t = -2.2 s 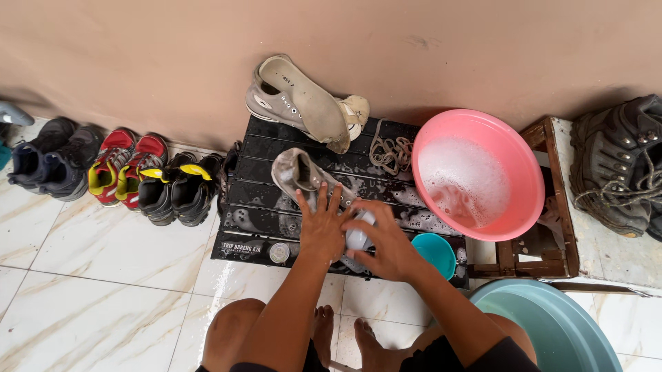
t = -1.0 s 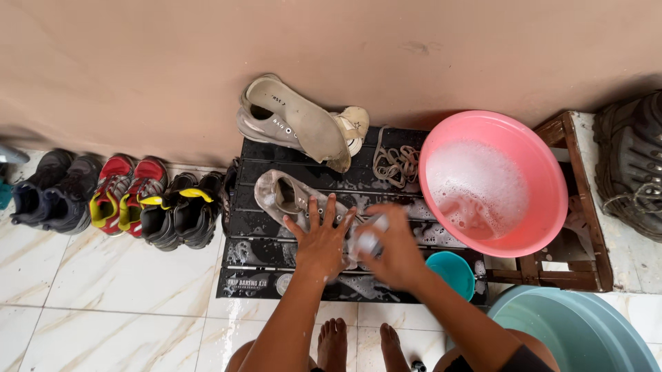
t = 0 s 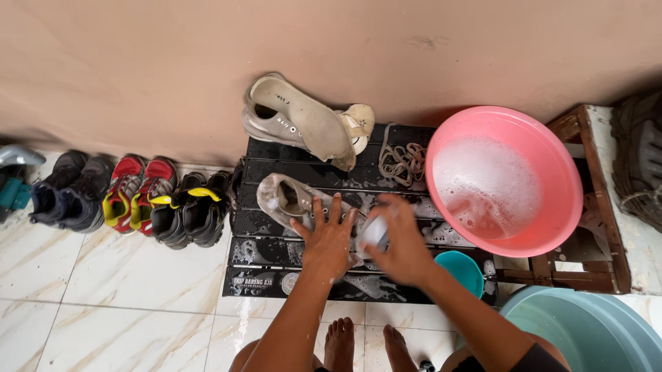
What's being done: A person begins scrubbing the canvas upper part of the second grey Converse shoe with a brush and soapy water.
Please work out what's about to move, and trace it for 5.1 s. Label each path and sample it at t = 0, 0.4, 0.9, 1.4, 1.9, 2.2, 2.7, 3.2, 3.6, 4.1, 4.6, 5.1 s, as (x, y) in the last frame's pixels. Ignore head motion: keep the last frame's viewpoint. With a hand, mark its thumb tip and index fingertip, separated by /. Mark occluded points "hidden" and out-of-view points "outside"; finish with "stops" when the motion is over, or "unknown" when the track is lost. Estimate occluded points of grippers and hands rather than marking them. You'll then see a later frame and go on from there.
pale blue scrub brush: (374, 234) (381, 213) (387, 212) (384, 217) (372, 237) (361, 245) (366, 226) (373, 212) (363, 238) (375, 232) (393, 219) (394, 215)
left hand: (352, 259)/(354, 211) (350, 258)/(355, 210) (349, 258)/(357, 209) (351, 258)/(358, 209) (349, 259)/(356, 209) (345, 259)/(353, 206) (345, 250)/(343, 201) (347, 257)/(343, 202) (338, 254)/(345, 201) (345, 254)/(354, 206) (350, 257)/(355, 207) (351, 256)/(356, 207)
right hand: (365, 245)/(368, 218) (367, 226)/(370, 207) (377, 223)/(384, 206) (375, 227)/(378, 212) (363, 245)/(362, 231) (354, 258)/(345, 240) (360, 240)/(365, 208) (364, 227)/(366, 186) (358, 258)/(352, 207) (366, 245)/(372, 219) (377, 232)/(386, 221) (379, 226)/(380, 208)

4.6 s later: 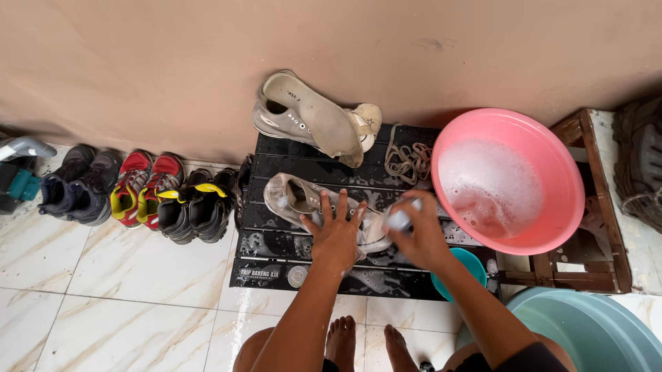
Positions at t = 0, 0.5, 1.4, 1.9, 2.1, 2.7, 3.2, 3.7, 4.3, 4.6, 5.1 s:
pale blue scrub brush: (400, 217) (401, 214) (383, 224) (365, 227) (374, 219) (375, 232) (384, 242) (389, 229) (383, 233) (370, 254) (371, 245)
left hand: (356, 254)/(362, 205) (357, 253)/(363, 206) (354, 255)/(361, 205) (354, 258)/(353, 208) (354, 256)/(355, 203) (354, 256)/(357, 204) (357, 256)/(359, 205) (352, 257)/(350, 202) (356, 249)/(351, 202) (339, 257)/(353, 203) (344, 250)/(352, 202)
right hand: (384, 230)/(393, 220) (386, 224)/(388, 207) (374, 237)/(375, 206) (359, 242)/(353, 212) (367, 233)/(368, 205) (367, 241)/(370, 211) (368, 253)/(376, 235) (373, 241)/(384, 222) (366, 242)/(374, 234) (356, 269)/(359, 258) (356, 262)/(360, 247)

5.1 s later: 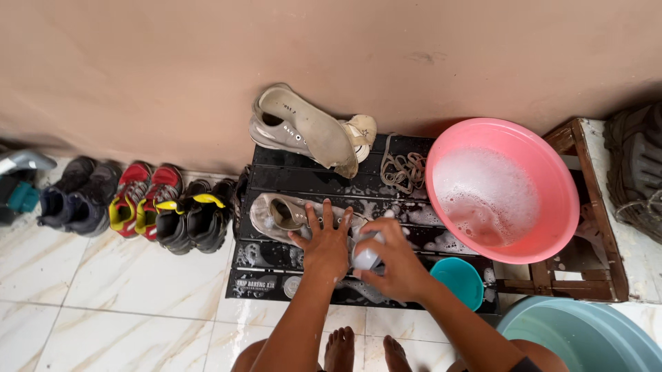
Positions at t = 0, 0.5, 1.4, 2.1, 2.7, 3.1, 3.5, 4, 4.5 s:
pale blue scrub brush: (367, 253) (374, 247) (374, 222) (358, 236) (386, 223) (465, 194) (457, 206) (391, 229) (374, 248)
left hand: (341, 258)/(348, 210) (336, 262)/(349, 210) (328, 257)/(350, 210) (326, 264)/(342, 219) (328, 262)/(349, 212) (335, 264)/(345, 212) (372, 251)/(344, 210) (345, 264)/(346, 214) (350, 263)/(345, 211)
right hand: (352, 270)/(356, 256) (355, 258)/(362, 248) (365, 235)/(366, 207) (353, 251)/(340, 216) (369, 241)/(378, 227) (448, 203)/(466, 185) (444, 218)/(455, 202) (378, 235)/(388, 223) (360, 252)/(369, 235)

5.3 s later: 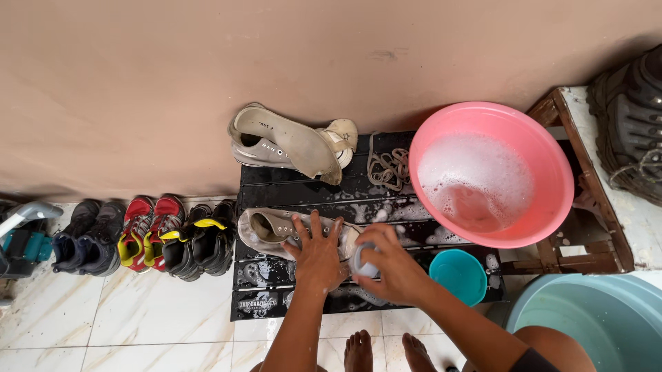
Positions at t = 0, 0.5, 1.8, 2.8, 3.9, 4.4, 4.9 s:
pale blue scrub brush: (365, 260) (364, 257) (378, 225) (379, 234) (378, 227) (390, 216) (452, 211)
left hand: (348, 270)/(338, 221) (346, 268)/(337, 220) (350, 267)/(338, 219) (347, 267)/(339, 217) (354, 266)/(337, 218) (356, 258)/(334, 219) (267, 230)/(263, 206)
right hand: (352, 277)/(364, 268) (351, 271)/(362, 265) (366, 233)/(379, 228) (365, 241)/(379, 234) (363, 233)/(379, 226) (371, 221)/(386, 217) (431, 219)/(446, 209)

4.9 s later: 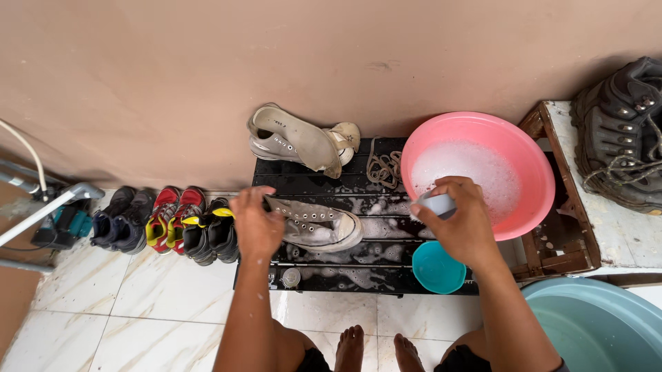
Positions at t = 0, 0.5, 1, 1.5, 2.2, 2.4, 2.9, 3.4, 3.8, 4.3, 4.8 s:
grey canvas sneaker: (308, 224) (303, 225) (313, 228) (332, 230) (334, 232) (336, 231) (334, 234) (336, 235) (337, 237) (341, 235) (343, 236)
pale blue scrub brush: (435, 204) (461, 189) (453, 200) (404, 201) (349, 233) (335, 249) (362, 219) (334, 261) (360, 212) (350, 231) (334, 264)
left hand: (275, 215)/(273, 193) (257, 212)/(249, 204) (277, 228)/(270, 219) (316, 252)/(303, 226) (322, 271)/(316, 221) (327, 274)/(320, 219) (300, 251)/(317, 215) (310, 254)/(310, 236) (308, 253)/(317, 235) (310, 252)/(317, 232) (313, 253)/(321, 231)
right hand: (416, 210)/(431, 202) (448, 193)/(461, 188) (437, 206)/(448, 198) (397, 206)/(414, 189) (349, 247)/(346, 218) (331, 264)/(326, 236) (362, 233)/(356, 201) (332, 273)/(316, 244) (359, 227)/(352, 197) (347, 245)/(359, 222) (334, 274)/(319, 252)

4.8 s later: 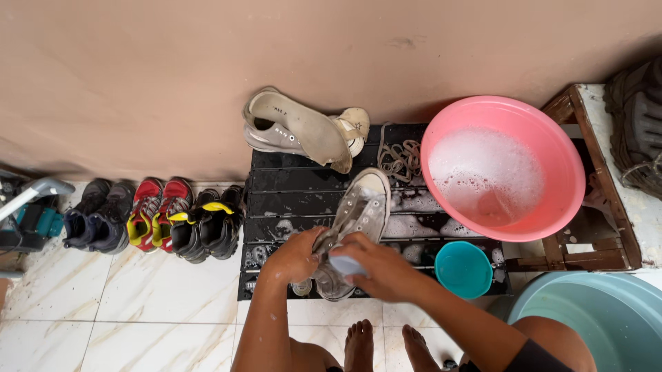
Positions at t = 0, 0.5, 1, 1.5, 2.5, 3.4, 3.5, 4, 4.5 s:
pale blue scrub brush: (348, 266) (356, 231) (380, 205) (373, 211) (351, 269) (363, 232) (375, 214) (371, 221) (352, 266)
right hand: (349, 276)/(331, 253) (364, 251)/(350, 219) (383, 223)/(375, 191) (382, 221)/(373, 196) (359, 281)/(334, 258) (372, 251)/(364, 221) (380, 233)/(374, 199) (383, 242)/(374, 208) (359, 278)/(337, 259)

